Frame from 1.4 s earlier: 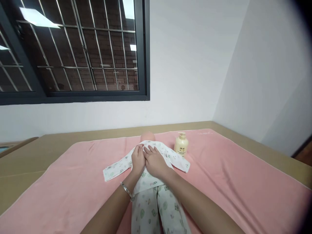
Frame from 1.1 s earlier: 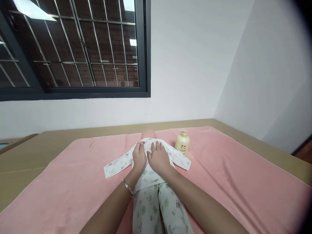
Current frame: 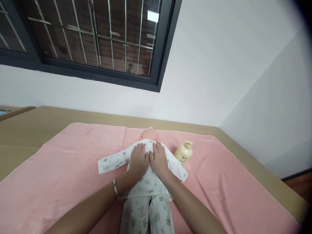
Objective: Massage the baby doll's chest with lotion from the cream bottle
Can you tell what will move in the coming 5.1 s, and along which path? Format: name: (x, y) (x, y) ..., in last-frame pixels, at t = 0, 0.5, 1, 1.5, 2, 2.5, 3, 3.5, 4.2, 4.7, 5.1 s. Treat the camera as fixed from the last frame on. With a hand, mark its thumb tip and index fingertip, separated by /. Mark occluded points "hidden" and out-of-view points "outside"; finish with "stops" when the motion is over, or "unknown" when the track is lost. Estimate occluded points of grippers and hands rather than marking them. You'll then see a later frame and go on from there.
left hand: (146, 153)/(147, 144) (147, 153)/(149, 147) (147, 153)/(147, 144) (147, 154)/(148, 149) (147, 153)/(146, 144) (146, 153)/(146, 145) (146, 154)/(148, 150) (147, 155)/(148, 149) (147, 156)/(147, 148) (148, 158)/(150, 155) (146, 156)/(148, 149)
right hand: (152, 151)/(153, 143) (151, 153)/(153, 145) (151, 157)/(152, 149) (152, 153)/(153, 145) (152, 155)/(153, 150) (152, 155)/(154, 146) (152, 154)/(153, 145) (151, 158)/(153, 151) (151, 158)/(153, 150) (152, 153)/(153, 145) (152, 155)/(153, 148)

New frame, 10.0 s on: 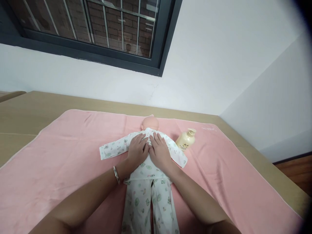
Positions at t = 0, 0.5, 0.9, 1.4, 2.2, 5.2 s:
baby doll in white patterned pajamas: (149, 163) (148, 163) (150, 163) (149, 163) (150, 162) (157, 190)
left hand: (147, 143)/(149, 139) (146, 143)/(146, 135) (146, 143)/(146, 133) (145, 142)/(143, 131) (146, 141)/(146, 133) (143, 193)/(157, 162)
right hand: (151, 145)/(150, 135) (151, 146)/(153, 137) (153, 142)/(153, 132) (152, 145)/(150, 135) (170, 143)/(167, 129) outside

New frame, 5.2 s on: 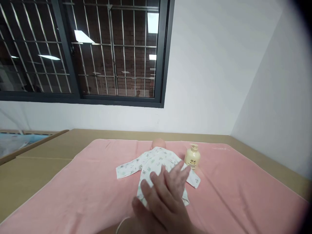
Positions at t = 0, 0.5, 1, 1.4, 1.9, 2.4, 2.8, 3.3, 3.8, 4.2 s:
left hand: (151, 169)/(160, 155) (140, 148)/(155, 141) (164, 163)/(179, 162) (161, 161)/(182, 164) (138, 140)/(152, 138) (144, 143)/(151, 142) (151, 147)/(153, 145) (156, 155)/(156, 150) (154, 154)/(155, 151) (152, 152)/(156, 151)
right hand: (143, 210)/(129, 205) (142, 204)/(143, 175) (144, 223)/(141, 181) (146, 206)/(140, 174) (137, 218)/(137, 180) (142, 202)/(142, 165) (155, 167)/(150, 155) (160, 155)/(162, 149) (161, 159)/(163, 152) (159, 157)/(157, 151)

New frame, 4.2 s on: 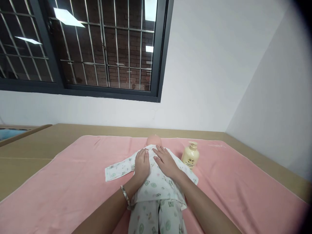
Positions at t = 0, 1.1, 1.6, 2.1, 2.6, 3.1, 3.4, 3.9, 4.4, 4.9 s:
left hand: (146, 151)/(150, 150) (150, 155)/(150, 149) (152, 154)/(152, 149) (151, 156)/(153, 157) (151, 155)/(151, 150) (151, 155)/(150, 149) (152, 155)/(153, 153) stops
right hand: (154, 157)/(152, 150) (157, 155)/(158, 148) (157, 159)/(157, 154) (157, 157)/(156, 150) (157, 159)/(156, 159) (157, 155)/(157, 148) (157, 155)/(157, 149) (156, 159)/(155, 154) (156, 155)/(154, 150) (157, 155)/(157, 152)

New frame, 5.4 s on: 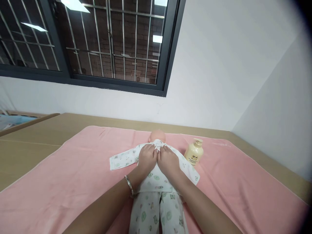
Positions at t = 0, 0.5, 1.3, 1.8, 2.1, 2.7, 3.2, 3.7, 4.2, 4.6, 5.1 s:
left hand: (154, 149)/(157, 149) (153, 150)/(155, 148) (153, 150)/(153, 145) (153, 150)/(154, 146) (153, 149)/(153, 144) (154, 150)/(156, 150) (154, 150)/(156, 148) (154, 149)/(157, 147) (154, 150)/(157, 149) (154, 150)/(157, 147) (155, 149)/(157, 145)
right hand: (160, 151)/(159, 149) (160, 150)/(161, 144) (160, 150)/(163, 144) (160, 150)/(165, 146) (159, 150)/(164, 148) (159, 151)/(163, 147) (160, 149)/(160, 148) (160, 151)/(159, 150) (160, 150)/(161, 145) (160, 151)/(160, 147) (160, 151)/(159, 152)

